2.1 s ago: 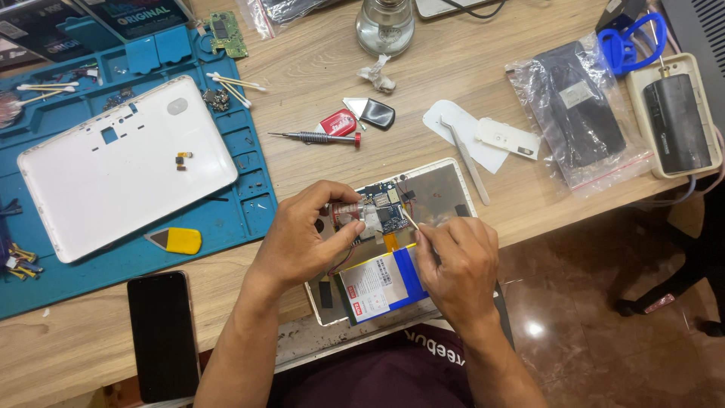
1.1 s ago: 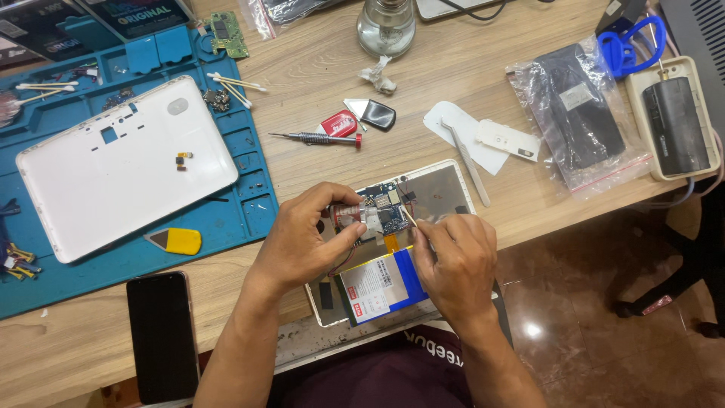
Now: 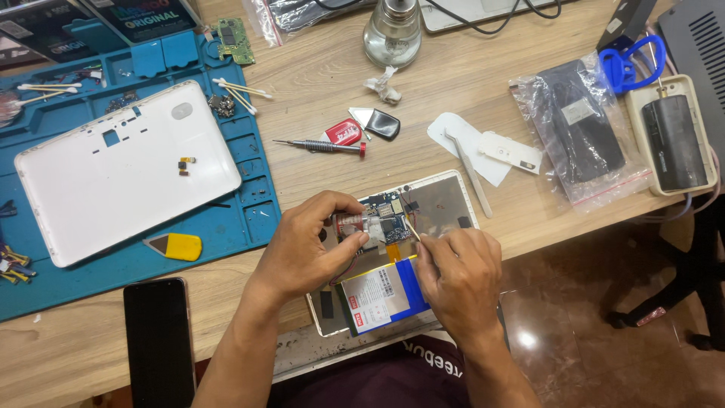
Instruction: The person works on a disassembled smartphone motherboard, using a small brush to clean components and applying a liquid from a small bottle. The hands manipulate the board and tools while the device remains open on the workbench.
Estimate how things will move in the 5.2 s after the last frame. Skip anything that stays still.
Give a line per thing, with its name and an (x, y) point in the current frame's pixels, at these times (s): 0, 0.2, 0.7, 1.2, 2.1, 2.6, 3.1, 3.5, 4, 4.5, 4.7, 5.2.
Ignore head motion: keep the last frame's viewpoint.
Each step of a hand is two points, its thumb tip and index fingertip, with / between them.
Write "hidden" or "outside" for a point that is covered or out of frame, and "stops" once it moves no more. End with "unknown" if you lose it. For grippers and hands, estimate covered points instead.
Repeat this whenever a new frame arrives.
left hand: (362, 236)/(363, 212) (362, 235)/(362, 211) (361, 236)/(360, 216) (360, 238)/(359, 216) (360, 238)/(359, 217) (360, 238)/(358, 213) (364, 233)/(367, 209) (373, 230)/(377, 211) stops
right hand: (420, 240)/(421, 238) (419, 239)/(420, 237) (425, 248)/(425, 250) (428, 252)/(426, 253) (417, 247)/(414, 241) (410, 234)/(410, 232) (422, 233)/(421, 232) stops

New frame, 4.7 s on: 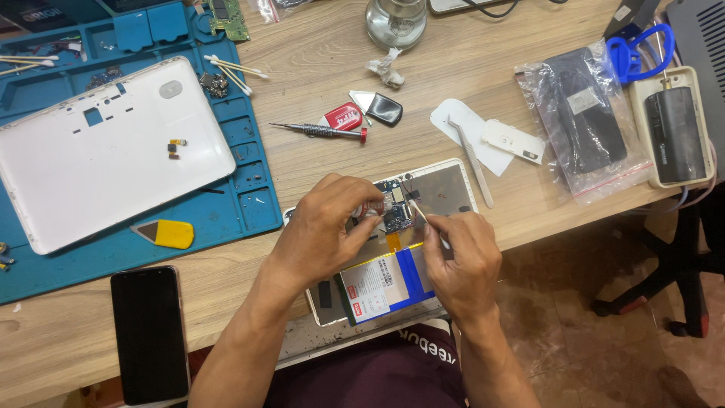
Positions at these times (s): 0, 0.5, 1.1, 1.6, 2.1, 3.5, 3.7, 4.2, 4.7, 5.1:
small clear bottle with red label: (366, 209) (365, 207) (349, 203) (344, 205) stops
cotton swab: (420, 213) (418, 215) (408, 214) (406, 217) stops
left hand: (375, 218)/(385, 202) (377, 217)/(384, 198) (361, 213)/(358, 189) (360, 214)/(350, 192) (359, 213)/(348, 192) stops
right hand: (430, 224)/(427, 219) (427, 225)/(424, 221) (416, 224)/(414, 222) (416, 224)/(415, 220) (413, 224)/(412, 221) (408, 227)/(410, 226) stops

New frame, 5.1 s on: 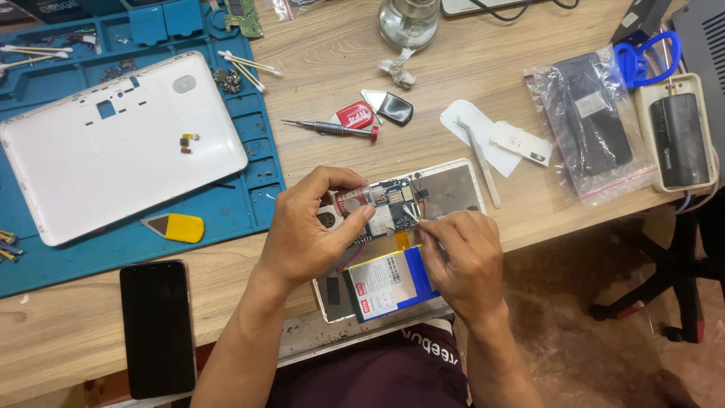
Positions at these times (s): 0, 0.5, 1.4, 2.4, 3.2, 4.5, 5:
small clear bottle with red label: (353, 199) (350, 200) (348, 202) (345, 201) (338, 202) (325, 196) (325, 197)
cotton swab: (412, 215) (412, 216) (398, 220) (404, 206) (388, 202) (367, 202) (367, 205)
left hand: (368, 209)/(358, 188) (368, 209)/(356, 188) (365, 211)/(354, 189) (362, 210)/(350, 189) (355, 209)/(343, 188) (343, 203)/(331, 183) (342, 204)/(330, 185)
right hand: (424, 226)/(421, 225) (421, 227)/(419, 225) (413, 228)/(410, 227) (425, 207)/(422, 210) (411, 196)/(403, 203) (384, 198)/(381, 205) (385, 200)/(378, 205)

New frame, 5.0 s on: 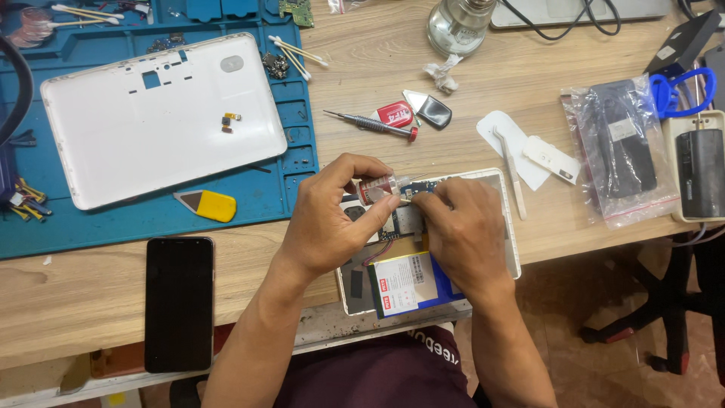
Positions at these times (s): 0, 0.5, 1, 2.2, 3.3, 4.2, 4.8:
cotton swab: (406, 202) (427, 202) (425, 203) (437, 218) (440, 224) (442, 233) (452, 233)
right hand: (424, 199)/(416, 203) (443, 203)/(441, 205) (442, 203)/(440, 205) (450, 225)/(449, 224) (446, 239)/(446, 237) (453, 242)/(454, 240) (463, 242)/(465, 241)

